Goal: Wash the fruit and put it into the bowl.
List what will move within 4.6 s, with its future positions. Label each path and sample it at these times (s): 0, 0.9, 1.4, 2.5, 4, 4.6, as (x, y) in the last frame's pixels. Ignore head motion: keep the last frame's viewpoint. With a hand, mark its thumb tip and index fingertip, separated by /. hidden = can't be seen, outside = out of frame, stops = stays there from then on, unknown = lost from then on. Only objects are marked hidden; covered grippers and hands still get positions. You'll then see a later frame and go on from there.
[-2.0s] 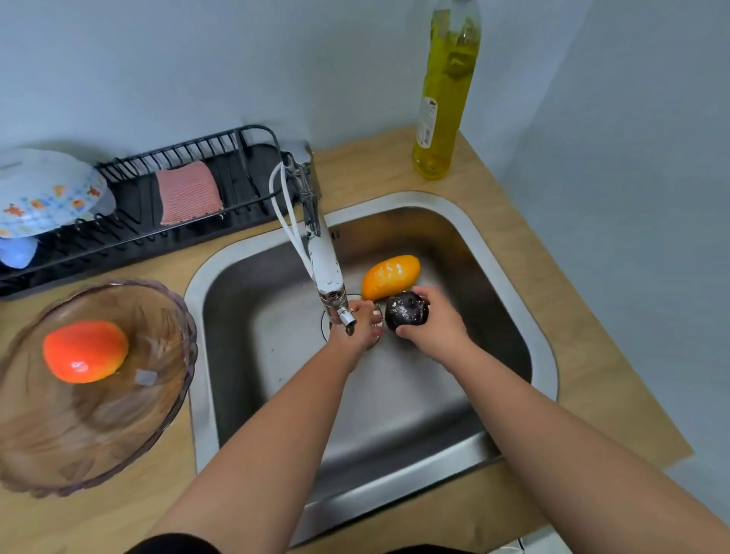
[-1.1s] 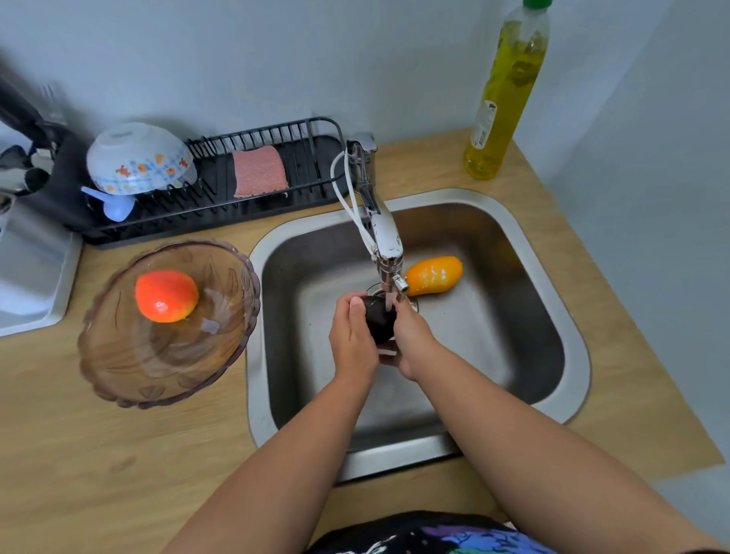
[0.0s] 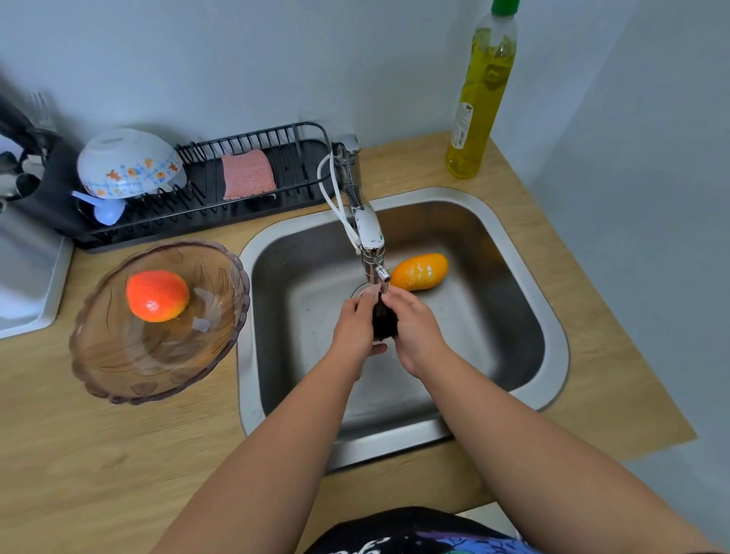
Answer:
dark purple plum: (384, 319) (367, 314) (364, 319) (315, 336) (317, 347) (312, 344)
left hand: (373, 291)/(381, 301) (364, 301)/(368, 288) (351, 300)/(358, 285) (303, 333)/(303, 316) (318, 368)/(304, 324) (326, 357)/(294, 319)
right hand: (382, 299)/(371, 290) (369, 283)/(349, 298) (366, 289)/(353, 297) (337, 332)/(329, 322) (335, 360)/(339, 335) (339, 352)/(335, 328)

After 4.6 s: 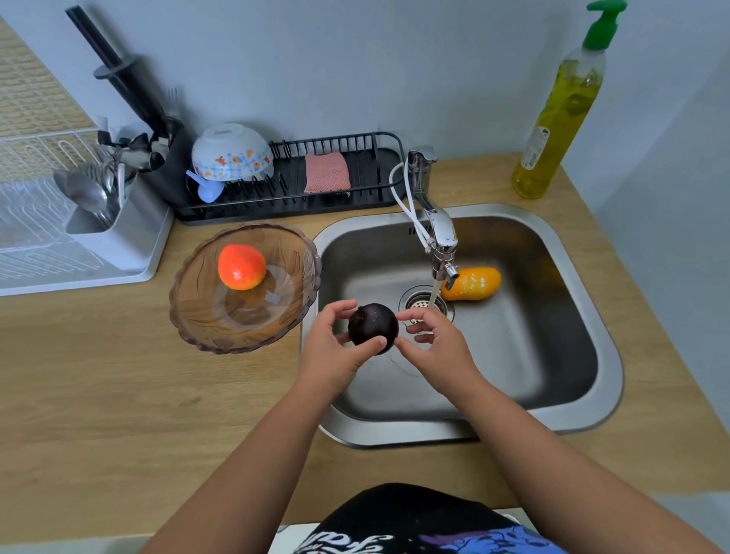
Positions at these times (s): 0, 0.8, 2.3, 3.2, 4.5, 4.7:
dark purple plum: (373, 328) (368, 305) (362, 292) (278, 279) stops
left hand: (385, 341)/(360, 303) (362, 326)/(339, 274) (356, 312)/(336, 260) (269, 295)/(252, 263) (445, 272)/(446, 278) (444, 277)/(452, 292)
right hand: (396, 339)/(396, 316) (382, 326)/(389, 294) (377, 311)/(381, 276) (287, 288)/(292, 253) (497, 281)/(490, 274) (489, 278)/(484, 279)

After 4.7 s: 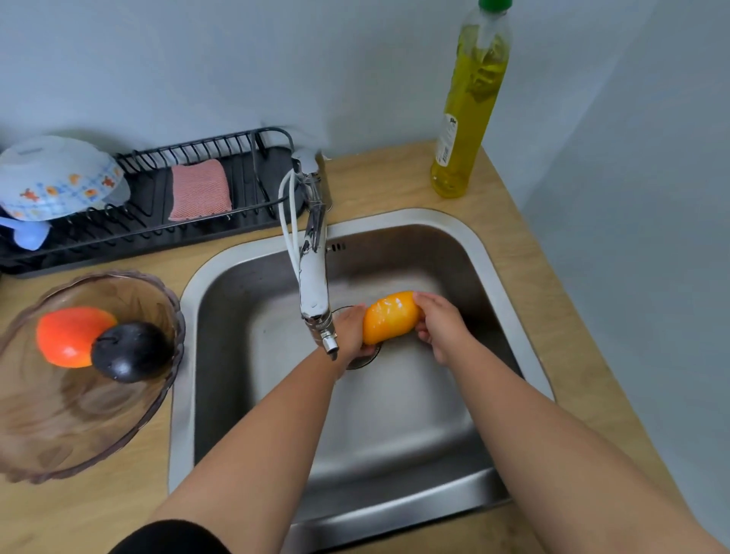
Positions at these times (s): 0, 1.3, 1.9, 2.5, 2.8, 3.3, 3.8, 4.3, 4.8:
yellow mango: (389, 318) (333, 376) (330, 372) (344, 374) (332, 367) (320, 383) (327, 381) (323, 378) (325, 389)
left hand: (361, 303)/(374, 318) (310, 337)/(316, 331) (311, 338)/(318, 326) (330, 340)/(337, 329) (316, 337)/(329, 333) (307, 342)/(307, 339) (315, 351)/(317, 321) (311, 351)/(289, 320) (311, 350)/(320, 326)
right hand: (414, 296)/(409, 297) (333, 328)/(335, 322) (342, 329)/(335, 331) (358, 320)/(348, 327) (326, 346)/(331, 318) (330, 350)/(327, 337) (338, 345)/(335, 323) (341, 339)/(333, 330) (342, 344)/(328, 342)

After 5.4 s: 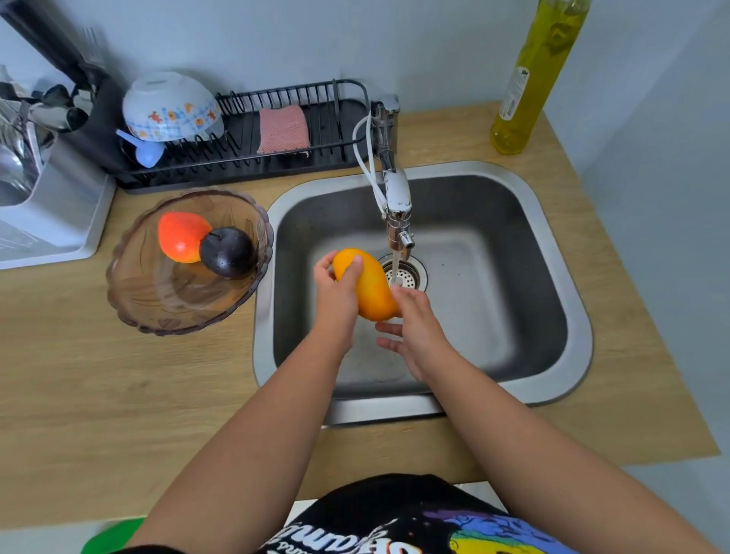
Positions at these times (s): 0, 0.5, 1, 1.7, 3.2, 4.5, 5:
yellow mango: (367, 284) (363, 298) (365, 306) (365, 306) (361, 304) (181, 282) (189, 286)
left hand: (358, 259)/(338, 253) (328, 301)/(320, 289) (330, 322)/(330, 290) (331, 324)/(329, 292) (315, 292)/(324, 288) (128, 286)/(129, 253) (139, 285)/(145, 259)
right hand: (392, 287)/(391, 291) (391, 316)/(398, 289) (393, 325)/(399, 291) (396, 325)/(402, 290) (400, 302)/(395, 314) (187, 302)/(215, 274) (190, 301)/(221, 274)

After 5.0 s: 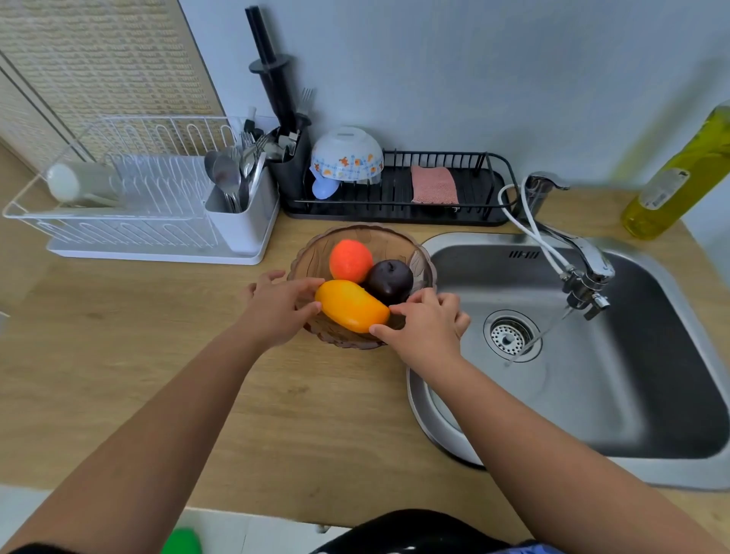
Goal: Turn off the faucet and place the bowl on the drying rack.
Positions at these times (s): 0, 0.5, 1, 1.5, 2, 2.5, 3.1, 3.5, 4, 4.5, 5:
dark purple plum: (389, 281) (389, 281) (389, 281) (389, 281) (389, 281) (389, 281) (389, 281) (385, 285) (322, 283) (179, 183) (153, 122)
yellow mango: (351, 306) (344, 309) (344, 309) (344, 309) (344, 309) (344, 309) (344, 309) (348, 311) (276, 320) (130, 224) (120, 154)
brown glass bowl: (362, 286) (362, 286) (362, 286) (362, 286) (362, 286) (362, 286) (362, 286) (361, 289) (288, 294) (131, 196) (119, 131)
red-orange fruit: (350, 260) (350, 260) (350, 260) (350, 260) (350, 260) (350, 260) (350, 260) (347, 262) (275, 262) (122, 170) (108, 115)
left hand: (319, 298)/(323, 276) (452, 261)/(458, 247) (620, 260)/(614, 237) (616, 260)/(607, 244) (621, 260)/(608, 242) (603, 256)/(610, 247) (310, 277)/(310, 268) (284, 290)/(284, 276) (191, 300)/(200, 280) (24, 213)/(32, 195) (43, 160)/(58, 155)
right hand: (369, 320)/(388, 301) (567, 215)/(556, 203) (590, 184)/(572, 172) (575, 195)/(555, 178) (565, 201)/(550, 187) (567, 195)/(544, 185) (448, 265)/(448, 247) (429, 284)/(424, 259) (366, 283)/(359, 251) (234, 175)/(201, 163) (196, 115)/(185, 118)

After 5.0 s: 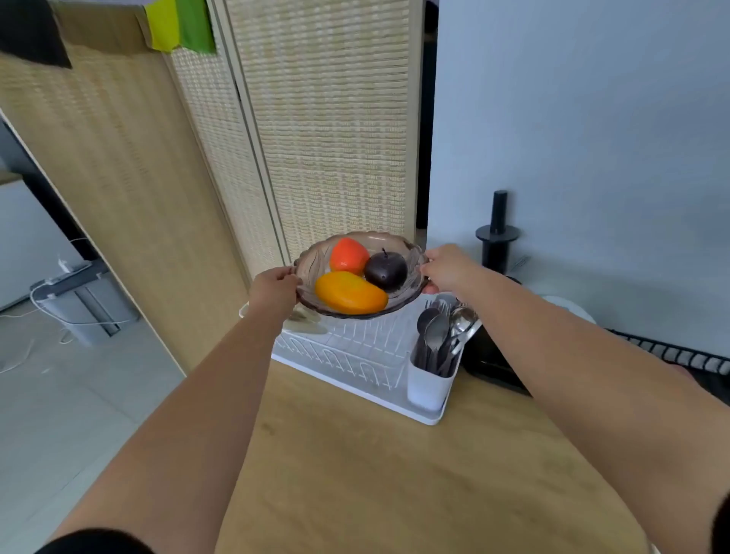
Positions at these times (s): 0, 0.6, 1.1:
right hand: (425, 272)/(415, 273) (418, 285)/(413, 283) (419, 282)/(417, 280)

